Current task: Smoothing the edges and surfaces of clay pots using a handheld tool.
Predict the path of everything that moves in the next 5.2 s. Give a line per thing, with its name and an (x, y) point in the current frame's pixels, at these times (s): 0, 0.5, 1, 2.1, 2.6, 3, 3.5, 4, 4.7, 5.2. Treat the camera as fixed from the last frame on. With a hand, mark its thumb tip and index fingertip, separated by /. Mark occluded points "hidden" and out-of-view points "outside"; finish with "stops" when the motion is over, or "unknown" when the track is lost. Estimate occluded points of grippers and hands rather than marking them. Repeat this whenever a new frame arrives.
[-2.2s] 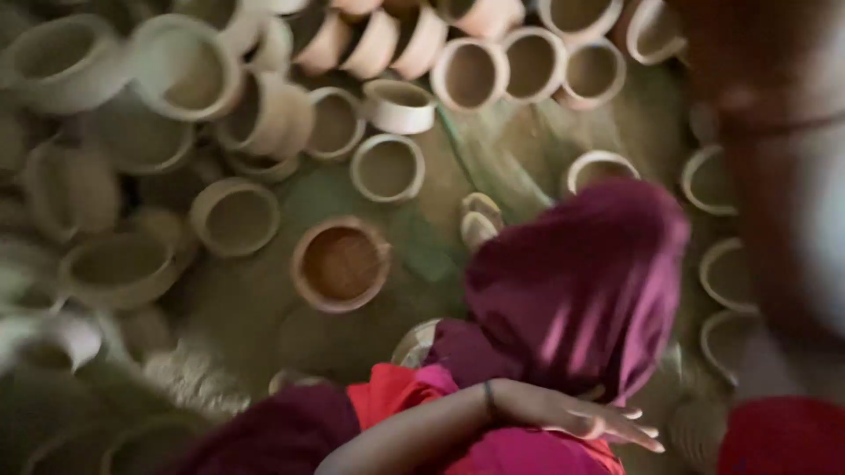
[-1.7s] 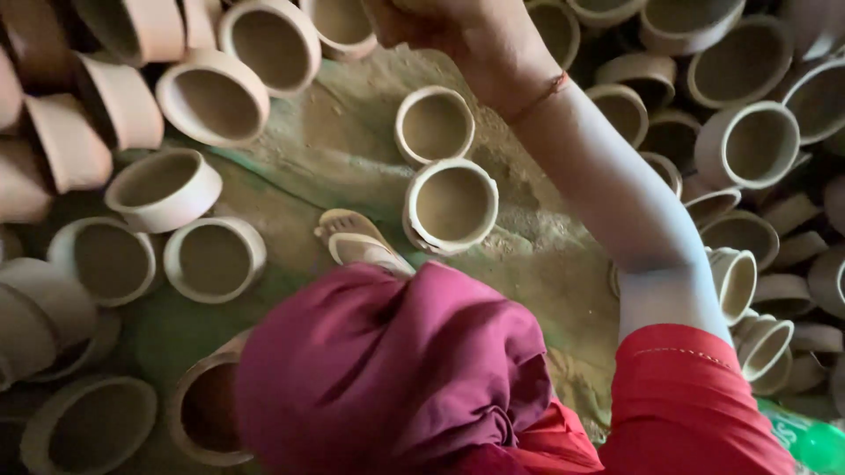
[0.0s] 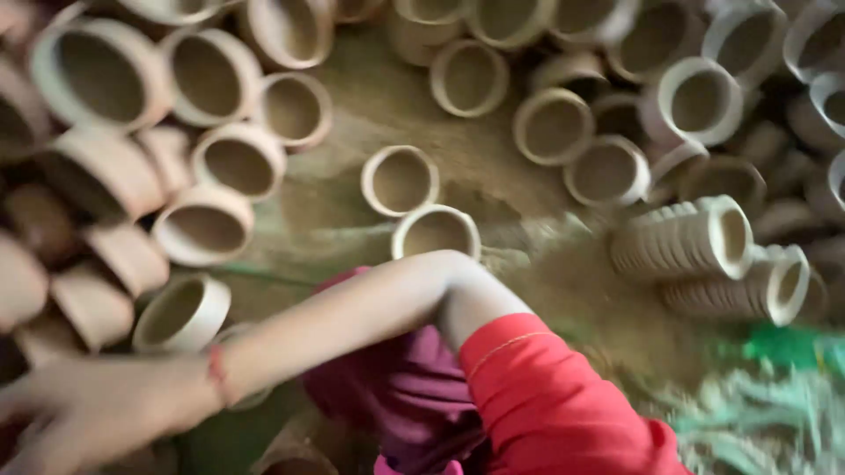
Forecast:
shallow clay pot: (181, 314) (181, 314) (181, 314) (239, 439) (244, 432) (240, 444) (259, 436) (239, 428) (223, 447) (218, 449)
small clay-soaked sponge: hidden hidden hidden outside outside outside outside outside outside (189, 450)

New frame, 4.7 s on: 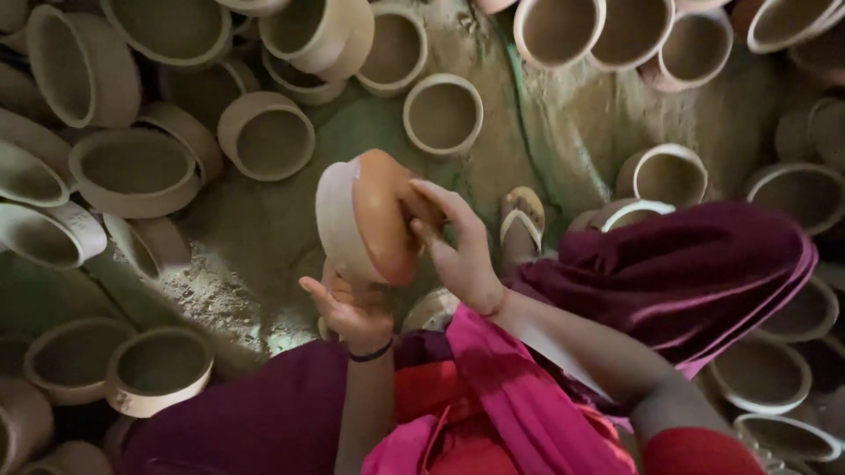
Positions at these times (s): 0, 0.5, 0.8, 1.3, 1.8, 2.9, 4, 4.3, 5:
shallow clay pot: (370, 218) (368, 215) (379, 242) (388, 247) (392, 258) (389, 260) (406, 281) (409, 275) (397, 274)
small clay-soaked sponge: (420, 208) (438, 207) (414, 268) (387, 243) (389, 253) (392, 306) (391, 293) (385, 223) (414, 265)
left hand: (298, 284)/(342, 239) (290, 276)/(329, 231) (302, 283)/(363, 234) (304, 279)/(395, 245) (308, 287)/(402, 256) (313, 274)/(379, 238) (321, 281)/(401, 246) (313, 306)/(411, 264) (320, 284)/(399, 247)
right hand: (423, 225)/(424, 183) (439, 232)/(446, 189) (419, 291)/(402, 271) (409, 271)/(384, 247) (419, 279)/(384, 279) (415, 322)/(387, 326) (411, 302)/(391, 299) (415, 250)/(388, 253) (434, 287)/(406, 281)

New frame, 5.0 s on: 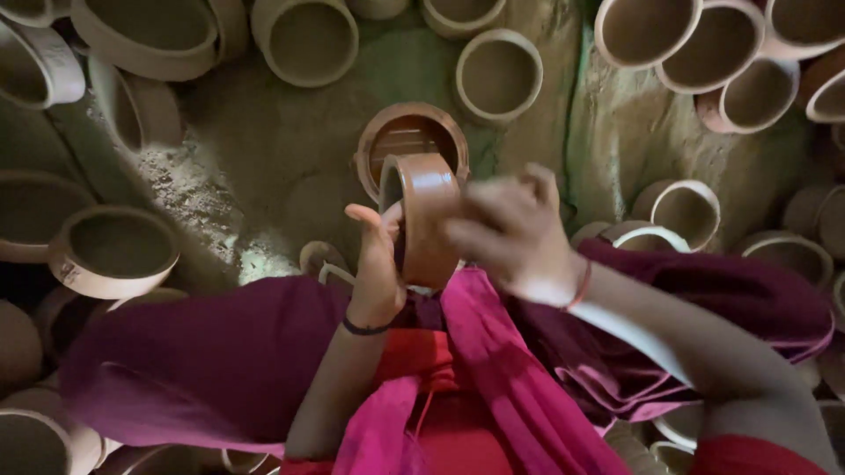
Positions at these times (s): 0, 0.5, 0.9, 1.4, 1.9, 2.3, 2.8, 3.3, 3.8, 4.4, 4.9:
shallow clay pot: (420, 220) (443, 220) (422, 237) (429, 222) (405, 171) (410, 157) (414, 165) (414, 165) (414, 165) (414, 165) (357, 187)
small clay-soaked sponge: (457, 215) (455, 165) (429, 234) (434, 228) (428, 243) (534, 153) (457, 112) (451, 209) (396, 105) (518, 74) (513, 93)
left hand: (347, 208)/(435, 192) (373, 243)/(440, 229) (353, 206)/(441, 197) (359, 190)/(441, 184) (324, 185)/(413, 168) (375, 120)/(425, 108) (323, 164)/(327, 149) (296, 164)/(330, 153) (305, 160)/(341, 150) (376, 157)/(350, 117) (362, 245)/(359, 246)
right hand: (470, 244)/(446, 230) (463, 189)/(436, 180) (457, 253)/(431, 238) (456, 244)/(437, 219) (466, 266)/(445, 267) (542, 174)/(550, 145) (451, 122)/(471, 96) (469, 214)/(443, 214) (420, 124)/(390, 102) (511, 100)/(518, 63) (514, 106)/(510, 83)

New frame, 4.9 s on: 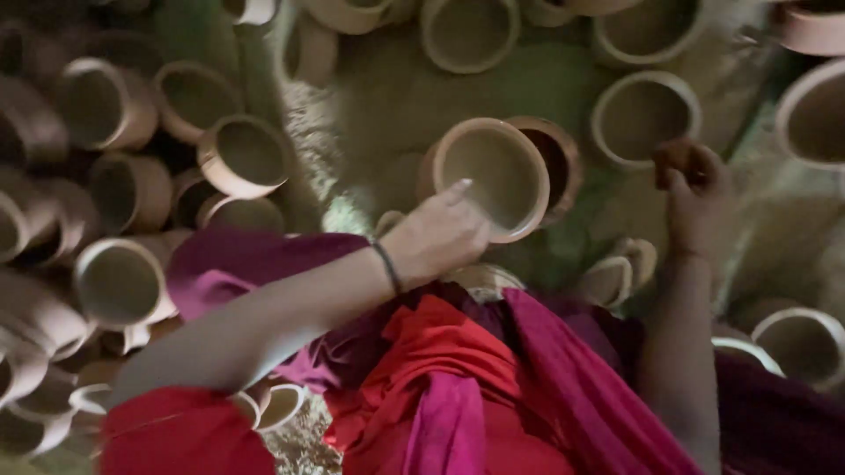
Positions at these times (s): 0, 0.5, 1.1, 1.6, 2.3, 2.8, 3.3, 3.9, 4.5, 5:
shallow clay pot: (485, 179) (137, 111) (124, 121) (126, 127) (207, 208) (272, 218) hidden hidden hidden hidden
shallow clay pot: (646, 120) (646, 120) (646, 120) (646, 120) (646, 120) (652, 116) (682, 91) (407, 71) (426, 127) (464, 147)
small clay-soaked sponge: (676, 160) (634, 183) (577, 168) (591, 154) (594, 168) (622, 166) (681, 143) (529, 155) (526, 154) (569, 167)
left hand: (469, 232)/(465, 231) (175, 166)/(157, 140) (177, 157)/(154, 145) (169, 156)/(143, 142) (234, 243)/(230, 240) (293, 249)/(297, 243) (264, 101)/(249, 73) (418, 102)/(406, 59) (334, 138)/(367, 118) (365, 135)/(410, 116)
right hand: (670, 173)/(678, 148) (634, 192)/(638, 176) (562, 168)/(564, 154) (582, 161)/(584, 144) (587, 163)/(592, 157) (629, 157)/(631, 154) (686, 160)/(682, 123) (537, 173)/(530, 128) (546, 183)/(534, 140) (573, 181)/(556, 163)

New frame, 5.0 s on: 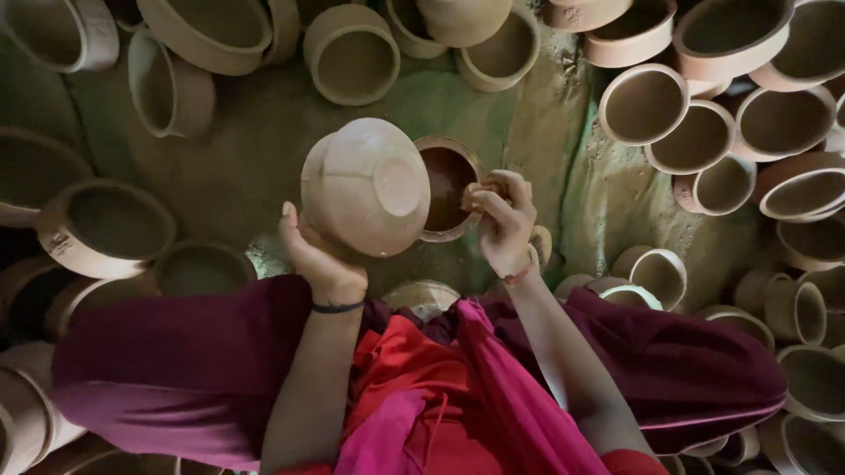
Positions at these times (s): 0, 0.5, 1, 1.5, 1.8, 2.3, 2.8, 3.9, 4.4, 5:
shallow clay pot: (366, 187) (379, 186) (389, 193) (389, 190) (391, 188) (414, 200) (398, 164) (409, 223) (426, 235) (448, 224)
small clay-soaked sponge: (481, 197) (443, 172) (425, 165) (402, 230) (461, 171) (471, 151) (435, 241) (416, 251) (423, 248) (466, 173)
left hand: (280, 208)/(320, 178) (289, 208)/(337, 179) (298, 207)/(350, 178) (294, 209)/(360, 179) (286, 209)/(344, 177) (326, 198)/(356, 175) (317, 199)/(352, 171) (336, 224)/(423, 218) (359, 214)/(427, 211) (360, 256)/(432, 239)
right hand: (486, 207)/(470, 196) (448, 190)/(454, 148) (439, 175)/(436, 136) (395, 235)/(380, 225) (466, 183)/(455, 165) (494, 160)/(468, 128) (444, 244)/(435, 236) (421, 258)/(409, 257) (430, 256)/(407, 256) (466, 193)/(445, 171)

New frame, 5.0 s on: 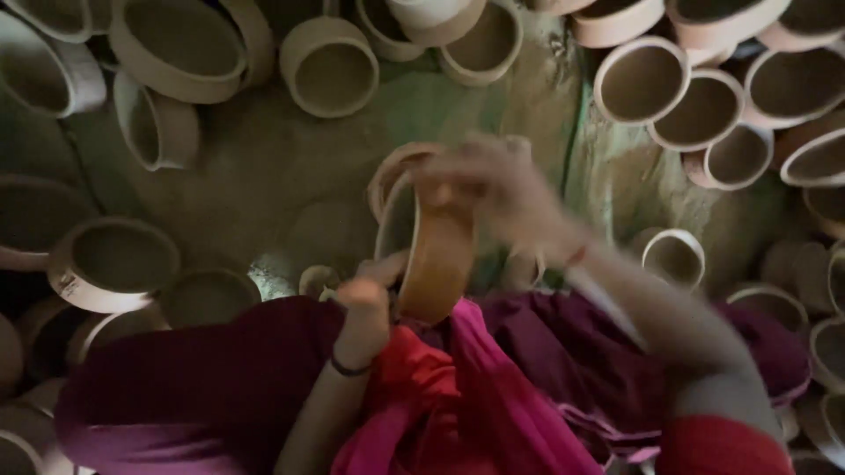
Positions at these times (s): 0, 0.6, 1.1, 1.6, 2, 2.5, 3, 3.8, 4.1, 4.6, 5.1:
shallow clay pot: (425, 244) (417, 251) (422, 246) (412, 236) (422, 247) (425, 244) (441, 238) (420, 203) (423, 184) stops
small clay-soaked sponge: (442, 182) (443, 274) (412, 294) (412, 299) (410, 302) (425, 308) (429, 300) (510, 129) (473, 146) (389, 212) (374, 170)
left hand: (347, 282)/(423, 249) (342, 231)/(427, 216) (339, 243)/(427, 231) (324, 244)/(420, 231) (346, 267)/(427, 240) (348, 249)/(427, 235) (365, 265)/(445, 238) (379, 186)/(423, 177) (386, 158)/(409, 153) (284, 167)/(312, 162) (304, 173)/(325, 171)
right hand: (446, 202)/(421, 182) (443, 272)/(421, 268) (422, 288)/(408, 290) (427, 302)/(412, 324) (426, 284)/(426, 287) (441, 319)/(432, 333) (445, 292)/(429, 291) (522, 125)/(516, 102) (481, 147)/(480, 132) (411, 229)/(387, 213) (395, 172)/(367, 168)

